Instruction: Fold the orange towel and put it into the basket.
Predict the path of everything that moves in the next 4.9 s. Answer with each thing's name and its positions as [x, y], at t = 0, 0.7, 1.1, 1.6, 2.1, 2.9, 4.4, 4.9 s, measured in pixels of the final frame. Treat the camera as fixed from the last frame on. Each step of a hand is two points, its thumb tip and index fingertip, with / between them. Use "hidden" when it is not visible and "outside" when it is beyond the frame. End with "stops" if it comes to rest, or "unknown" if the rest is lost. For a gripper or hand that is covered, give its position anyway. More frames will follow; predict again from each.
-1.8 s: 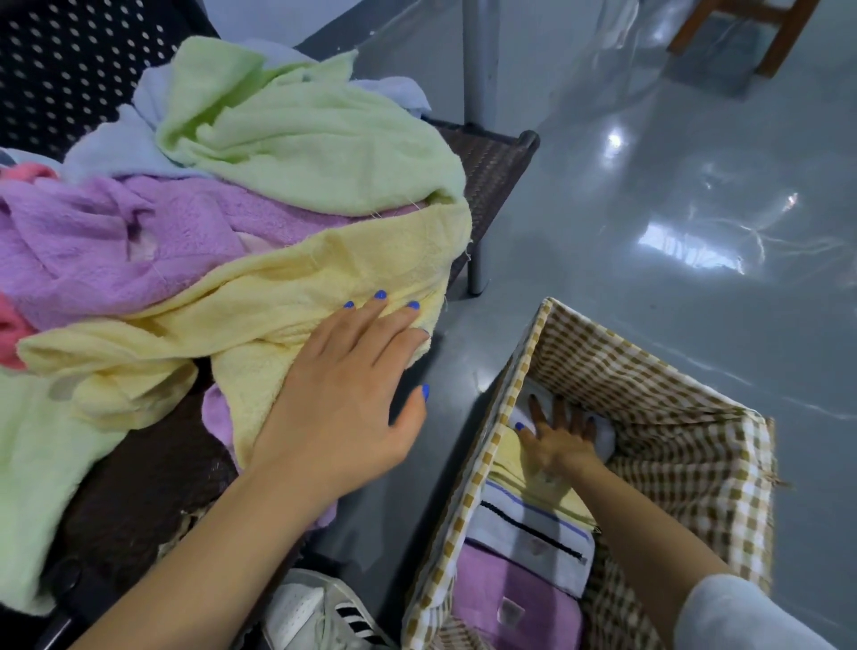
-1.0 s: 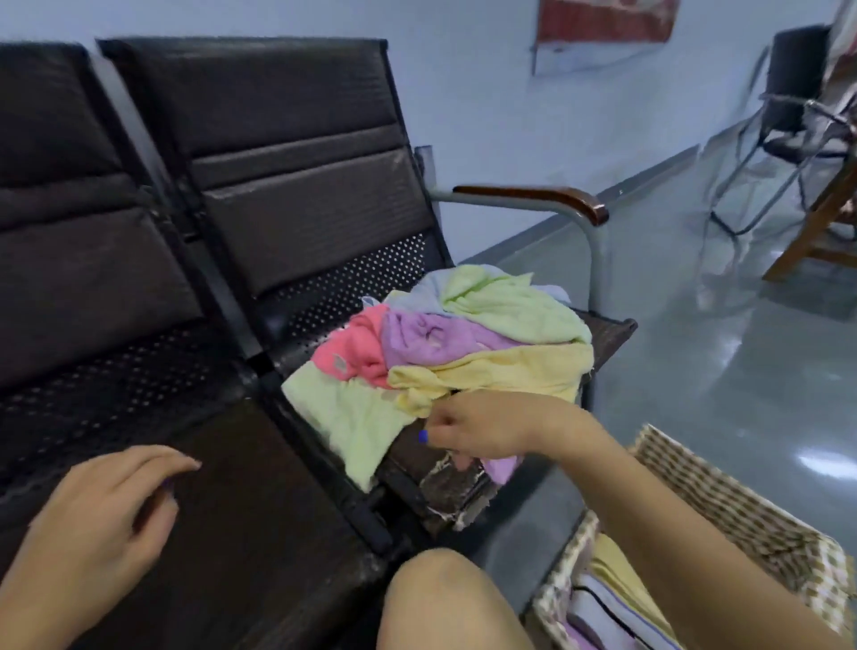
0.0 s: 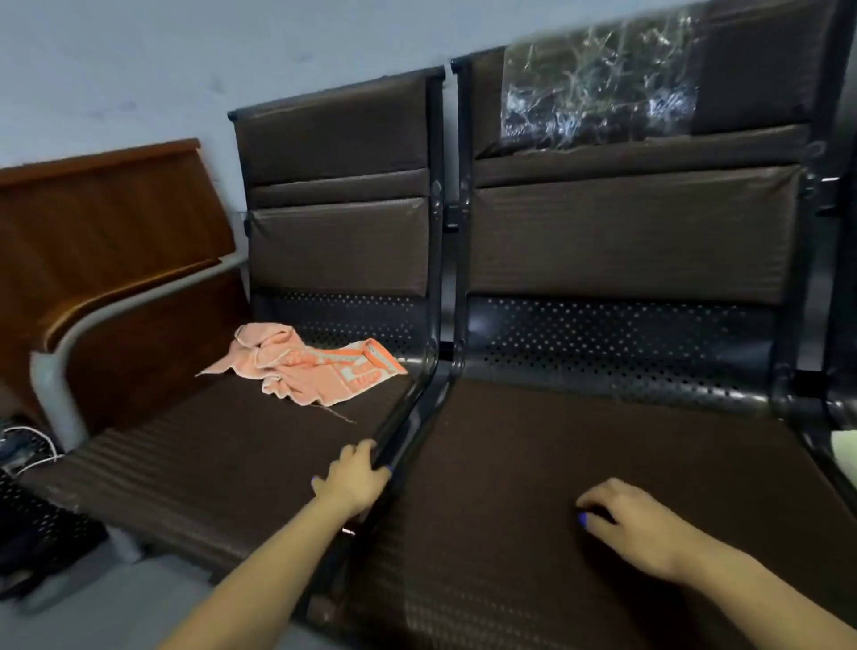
orange towel with white edging: [305, 367] [305, 367] [323, 375] [474, 432] [560, 474] [519, 450] [541, 470] [714, 498]
left hand: [389, 462]/[374, 438] [369, 400]/[358, 374] [378, 413]/[380, 411] [624, 421]/[641, 430] [786, 488]/[757, 497] [728, 496]/[723, 494] [660, 481]/[610, 490] [590, 470]/[591, 483]
right hand: [576, 516]/[568, 503] [575, 515]/[577, 503] [564, 483]/[569, 481] [611, 467]/[594, 430] [796, 520]/[796, 536] [725, 446]/[735, 482] [721, 436]/[721, 449] outside

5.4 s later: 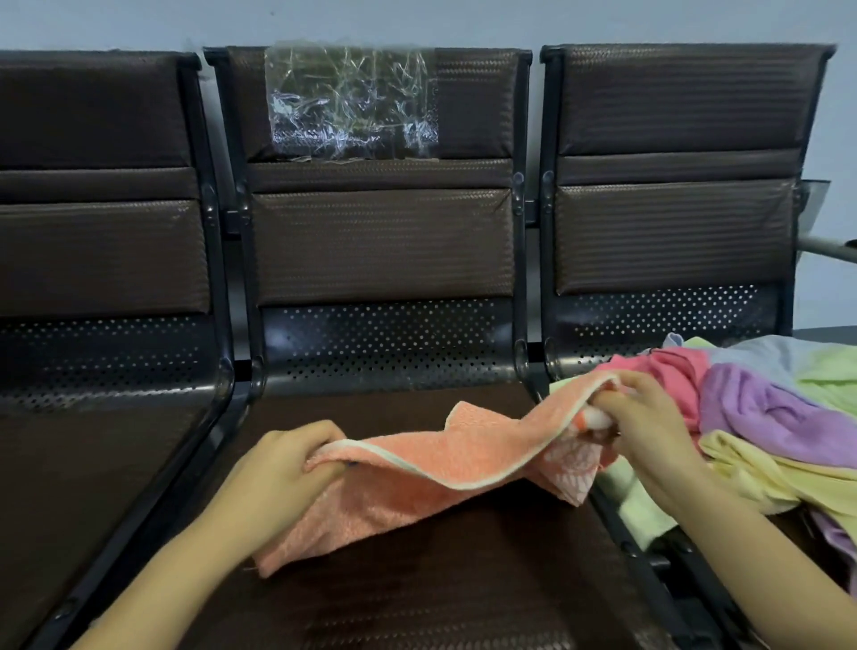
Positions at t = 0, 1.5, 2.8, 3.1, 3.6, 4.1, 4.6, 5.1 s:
orange towel with white edging: [442, 469] [422, 486] [447, 517] [440, 523] [451, 522] [460, 515] [479, 508] [485, 473]
left hand: [355, 458]/[359, 453] [400, 425]/[405, 423] [482, 465]/[483, 454] [470, 464]/[446, 465] [501, 471]/[467, 461] [501, 488]/[479, 480] [476, 486]/[449, 486] [370, 474]/[377, 457]
right hand: [588, 395]/[580, 380] [492, 499]/[488, 469] [457, 458]/[468, 443] [440, 452]/[434, 448] [461, 426]/[479, 458] [476, 447]/[485, 439] [567, 397]/[566, 393] [677, 347]/[659, 341]

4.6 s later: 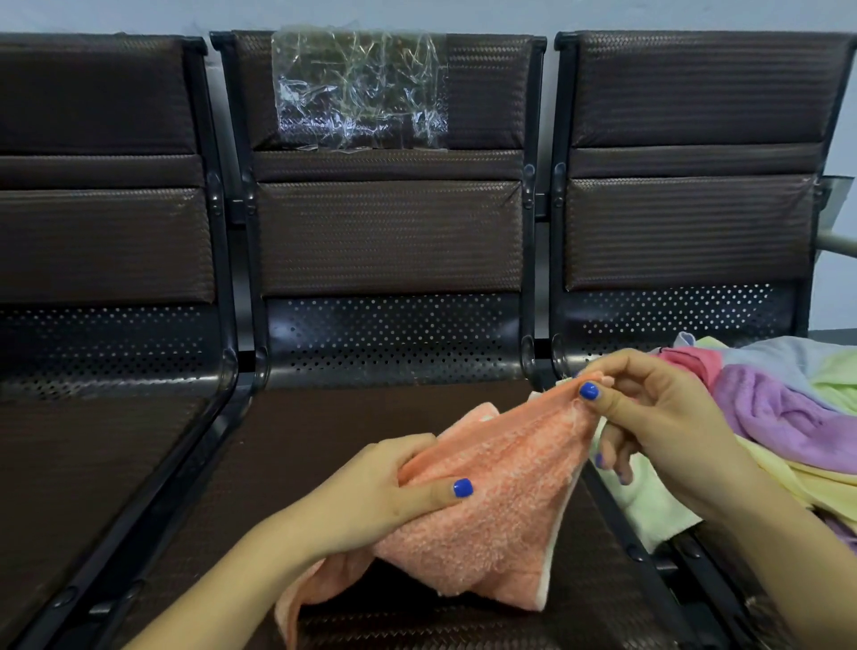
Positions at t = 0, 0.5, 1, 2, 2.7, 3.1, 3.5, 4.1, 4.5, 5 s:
orange towel with white edging: [485, 509] [491, 473] [486, 473] [499, 508] [510, 503] [524, 508] [522, 503] [489, 493] [491, 494] [443, 558]
left hand: [482, 487]/[453, 485] [373, 471]/[380, 453] [330, 457]/[320, 451] [366, 483]/[367, 468] [334, 476]/[358, 469] [338, 522]/[362, 522] [364, 488]/[348, 516] [315, 437]/[315, 409] [275, 452]/[302, 448] [285, 437]/[298, 453]
right hand: [580, 397]/[578, 392] [698, 347]/[676, 340] [695, 357]/[687, 357] [645, 368]/[644, 379] [658, 371]/[656, 378] [632, 372]/[633, 383] [631, 370]/[632, 380] [639, 366]/[643, 384] [680, 379]/[672, 384] [612, 388]/[614, 398]

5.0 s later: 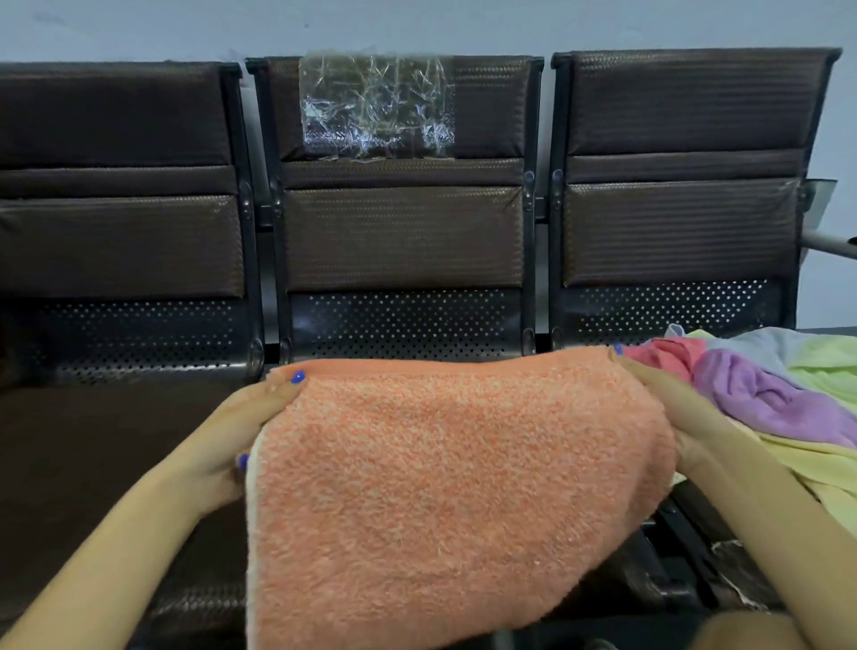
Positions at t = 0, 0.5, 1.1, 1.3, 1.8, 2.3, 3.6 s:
orange towel with white edging: [449, 489] [438, 533] [450, 535] [450, 535] [450, 535] [447, 526] [426, 447]
left hand: [325, 385]/[330, 406] [365, 450]/[350, 412] [399, 520]/[359, 488] [400, 523]/[363, 487] [304, 467]/[269, 487] [325, 504]/[337, 502] [312, 464]/[319, 478]
right hand: [590, 356]/[592, 365] [483, 446]/[501, 424] [448, 516]/[472, 473] [448, 525]/[465, 466] [543, 433]/[555, 419] [527, 444]/[535, 454] [530, 416]/[538, 440]

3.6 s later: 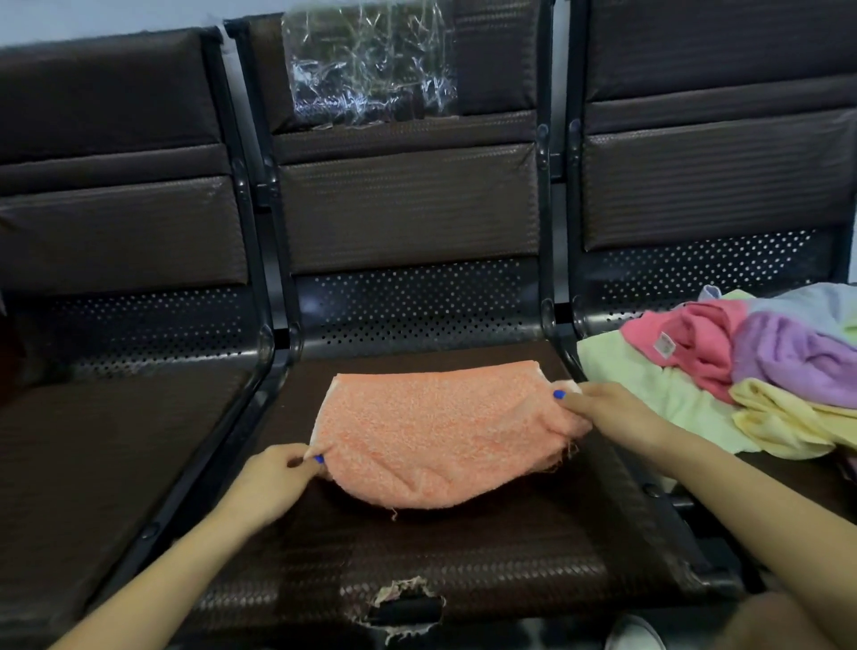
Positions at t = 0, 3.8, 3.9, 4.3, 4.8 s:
orange towel with white edging: [442, 432] [429, 464] [427, 464] [440, 446] [430, 450]
right hand: [552, 395]/[561, 420] [549, 408]/[558, 443] [564, 456]/[560, 463] [598, 560]/[550, 468] [554, 524]/[525, 515]

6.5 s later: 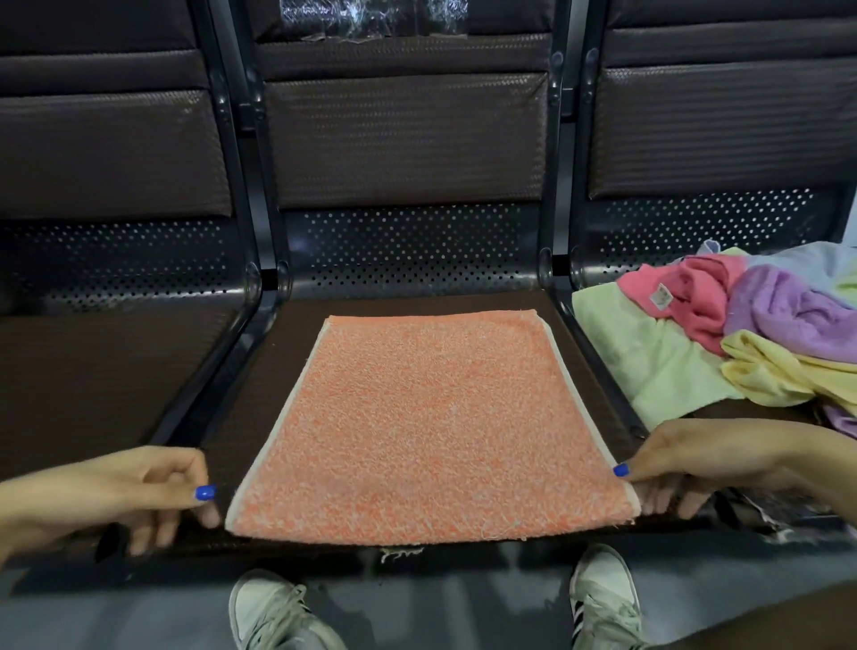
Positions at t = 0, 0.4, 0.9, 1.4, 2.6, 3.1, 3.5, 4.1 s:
left hand: [208, 515]/[181, 516] [416, 470]/[436, 438] [412, 394]/[412, 366] [389, 357]/[374, 333] [297, 383]/[300, 345] [290, 375]/[277, 347] [332, 432]/[348, 418] [293, 548]/[332, 489]
right hand: [612, 483]/[641, 515] [449, 447]/[461, 389] [484, 367]/[491, 341] [489, 338]/[502, 312] [322, 346]/[338, 321] [309, 397]/[306, 373] [474, 532]/[436, 458] [610, 489]/[550, 437]

